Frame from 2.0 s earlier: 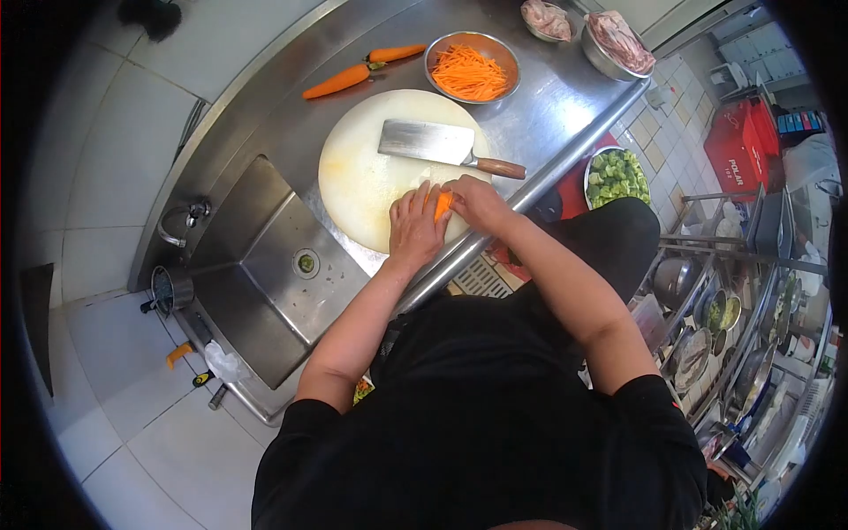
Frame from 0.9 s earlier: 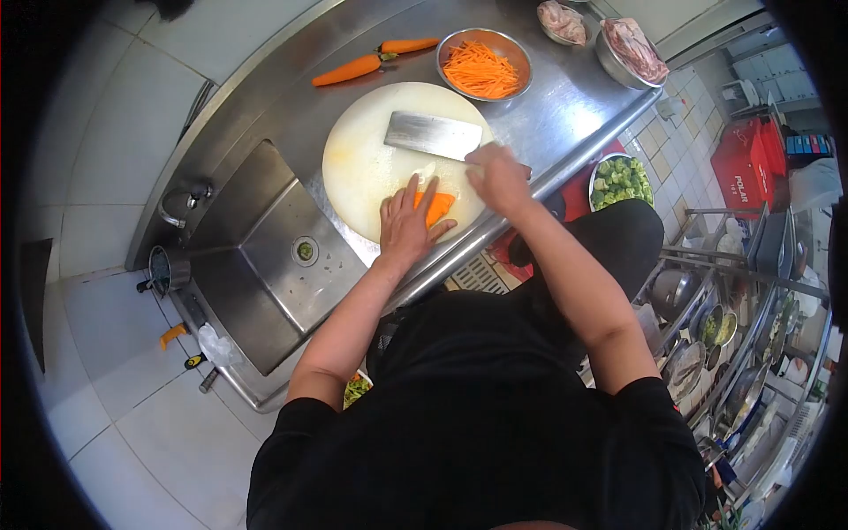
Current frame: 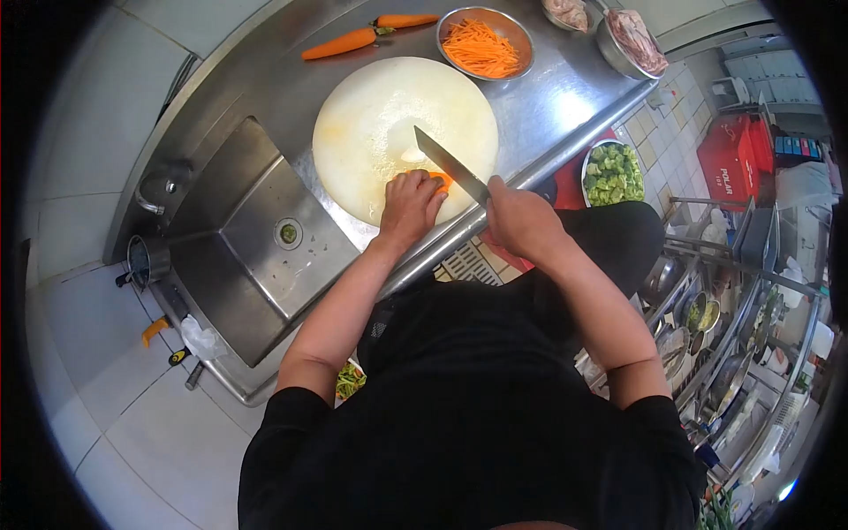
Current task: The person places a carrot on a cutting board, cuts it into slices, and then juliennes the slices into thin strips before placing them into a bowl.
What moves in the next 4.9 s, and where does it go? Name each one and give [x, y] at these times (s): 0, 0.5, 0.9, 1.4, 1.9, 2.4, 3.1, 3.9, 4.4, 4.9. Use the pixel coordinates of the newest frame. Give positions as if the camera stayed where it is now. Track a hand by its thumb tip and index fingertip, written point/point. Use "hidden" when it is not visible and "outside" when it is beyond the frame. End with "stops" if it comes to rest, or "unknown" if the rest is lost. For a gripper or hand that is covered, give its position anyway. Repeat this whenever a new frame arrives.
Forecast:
cleaver with wooden handle: [457, 171] [456, 172] [455, 172] [450, 165] [451, 175] [444, 170] [442, 175] [443, 180] [430, 163] [436, 181]
left hand: [446, 197]/[442, 184] [445, 196]/[442, 184] [444, 197]/[443, 185] [444, 194]/[439, 181] [439, 199]/[434, 184] [438, 198]/[435, 183] [431, 196]/[432, 185] [419, 197]/[418, 188] stops
right hand: [497, 205]/[504, 197] [499, 214]/[500, 206] [495, 214]/[497, 206] [489, 202]/[492, 193] [487, 215]/[489, 207] [484, 211]/[487, 205] [478, 221]/[482, 215] [478, 227]/[481, 219] [469, 209]/[473, 200] [468, 219]/[472, 208]

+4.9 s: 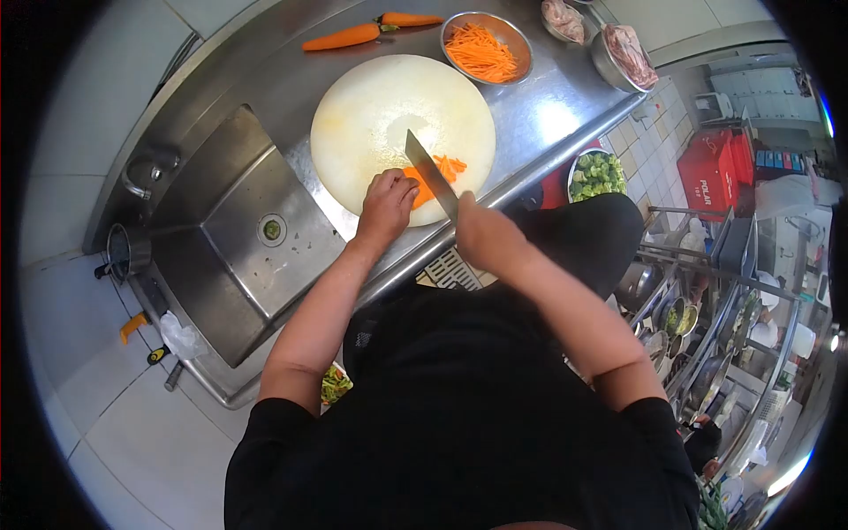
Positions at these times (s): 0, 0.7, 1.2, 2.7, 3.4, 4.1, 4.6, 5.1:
cleaver with wooden handle: [436, 179] [428, 167] [431, 183] [421, 174] [414, 166] [422, 189] [411, 172] [405, 165]
left hand: [417, 193]/[416, 185] [416, 191]/[410, 184] [415, 190]/[411, 184] [402, 197]/[403, 189] stops
right hand: [466, 217]/[470, 207] [464, 209]/[466, 199] [464, 228]/[467, 214] [459, 214]/[462, 206] [454, 212]/[457, 200] [458, 231]/[461, 222] [453, 214]/[458, 204] [447, 202]/[449, 191]

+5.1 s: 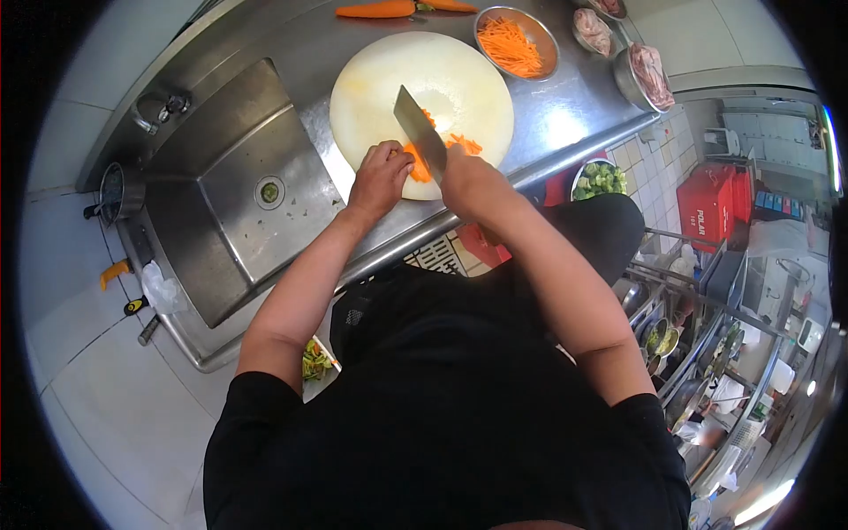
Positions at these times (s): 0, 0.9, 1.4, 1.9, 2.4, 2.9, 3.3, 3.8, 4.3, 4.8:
cleaver with wooden handle: [424, 138] [427, 157] [427, 162] [419, 144] [421, 150] [424, 167] [422, 167] [417, 156] [413, 145] [421, 163]
left hand: [413, 167]/[413, 161] [407, 166]/[402, 159] [406, 166]/[403, 159] [407, 167]/[405, 159] [405, 165]/[400, 155] [398, 163]/[400, 156] stops
right hand: [460, 180]/[464, 170] [459, 199]/[463, 189] [459, 210]/[462, 200] [458, 197]/[460, 185] [455, 197]/[458, 185] [455, 215]/[458, 205] [452, 212]/[456, 202] [451, 205]/[455, 196] [448, 192]/[451, 181] [455, 206]/[456, 200]

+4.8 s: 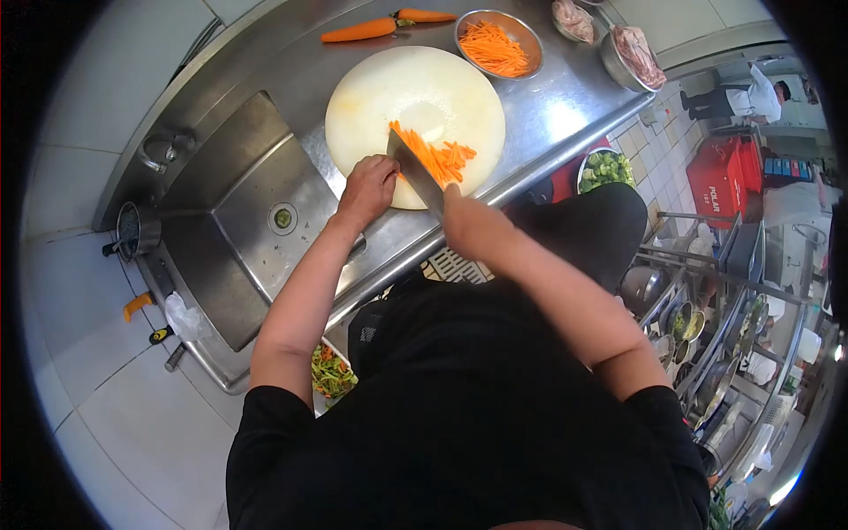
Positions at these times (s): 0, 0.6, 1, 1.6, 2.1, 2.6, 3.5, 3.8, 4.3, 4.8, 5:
cleaver with wooden handle: [419, 175] [420, 164] [433, 165] [445, 192] [498, 177] [438, 164] [572, 65] [573, 53] [580, 72] [600, 61] [593, 52]
steel bowl of carrot strips: [498, 45] [498, 45] [498, 45] [498, 45] [498, 45] [498, 45] [495, 48] [497, 60] [535, 92] stops
left hand: [395, 174]/[398, 168] [395, 174]/[399, 166] [396, 148]/[386, 117] [440, 153]/[423, 102] [465, 167]/[432, 127] [447, 151]/[427, 128] [478, 22]/[468, 18] [464, 52]/[458, 48] [560, 64]/[555, 61] [396, 129]/[385, 133] [381, 147]/[372, 148]
right hand: [457, 212]/[457, 206] [458, 200]/[462, 190] [479, 201]/[485, 183] [495, 222]/[502, 202] [510, 206]/[510, 212] [448, 201]/[453, 202] [580, 81]/[574, 92] [584, 72]/[577, 84] [596, 92]/[592, 106] [613, 79]/[608, 92] [607, 70]/[600, 83]

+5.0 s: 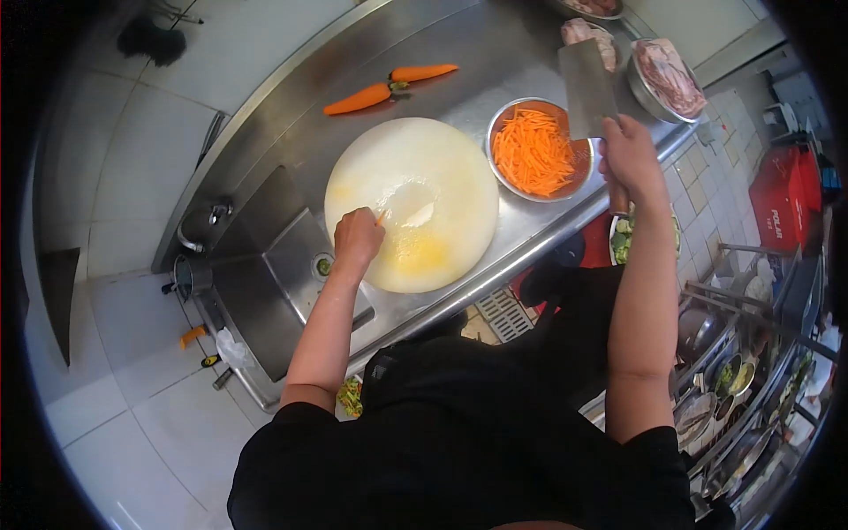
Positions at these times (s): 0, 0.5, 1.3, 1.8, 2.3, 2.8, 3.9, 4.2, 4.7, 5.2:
cleaver with wooden handle: [590, 97] [604, 92] [615, 101] [500, 125] [491, 236] [326, 210] [465, 238] [464, 262] [433, 265] [439, 264]
large whole carrot: [359, 99] [359, 99] [359, 99] [396, 228] [353, 234] [314, 261] [378, 259] [397, 257] [405, 264] [406, 267]
smaller whole carrot: [423, 72] [423, 72] [415, 58] [363, 97] stops
left hand: [379, 227]/[373, 227] [500, 157]/[492, 147] [435, 73]/[424, 66] [385, 246]/[380, 248] [354, 251]/[341, 227] [303, 270]/[294, 250] [387, 269]/[375, 242] [411, 265]/[405, 244] [421, 267]/[417, 244] [423, 270]/[420, 245]
right hand: [608, 119]/[603, 136] [617, 118]/[611, 134] [624, 133]/[621, 145] [534, 169]/[537, 157] [518, 266]/[519, 242] [372, 223]/[363, 203] [481, 281]/[489, 271] [490, 306]/[494, 293] [471, 313]/[476, 303] [483, 309]/[483, 298]

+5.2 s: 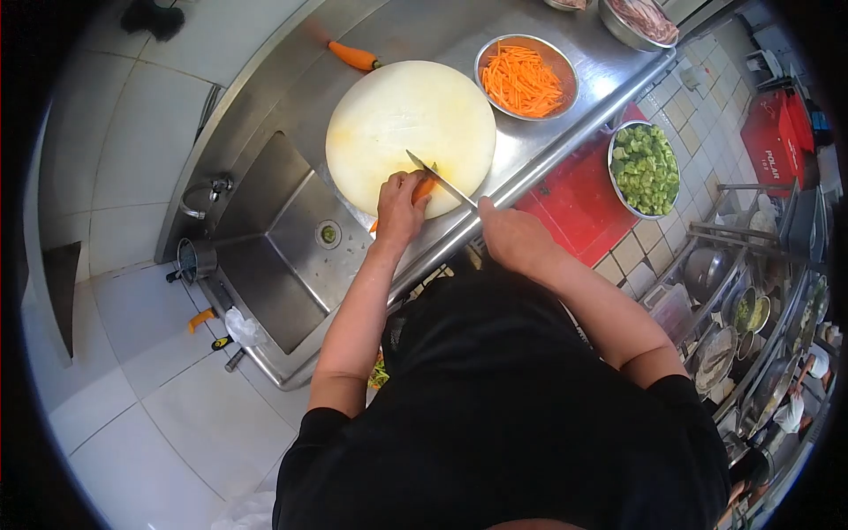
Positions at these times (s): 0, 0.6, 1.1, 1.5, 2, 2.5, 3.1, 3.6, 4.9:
cleaver with wooden handle: [445, 184] [491, 162] [443, 188] [436, 190] [495, 165] [500, 167] [500, 165] [498, 186] [421, 170]
large whole carrot: [412, 197] [388, 184] [400, 213] [395, 216] [393, 160] [393, 160] [400, 163] [413, 157] [427, 178]
left hand: [429, 200]/[423, 175] [388, 188]/[363, 170] [386, 222]/[384, 235] [382, 218]/[382, 231] [419, 170]/[407, 147] [370, 272]/[367, 258] [397, 197]/[382, 184] [424, 170]/[417, 148] [419, 180]/[406, 169]
right hand: [495, 223]/[493, 215] [523, 201]/[528, 195] [490, 216]/[493, 208] [480, 209]/[485, 204] [523, 190]/[527, 184] [527, 190]/[529, 184] [527, 187]/[532, 183] [532, 214]/[531, 208] [480, 218]/[479, 203]

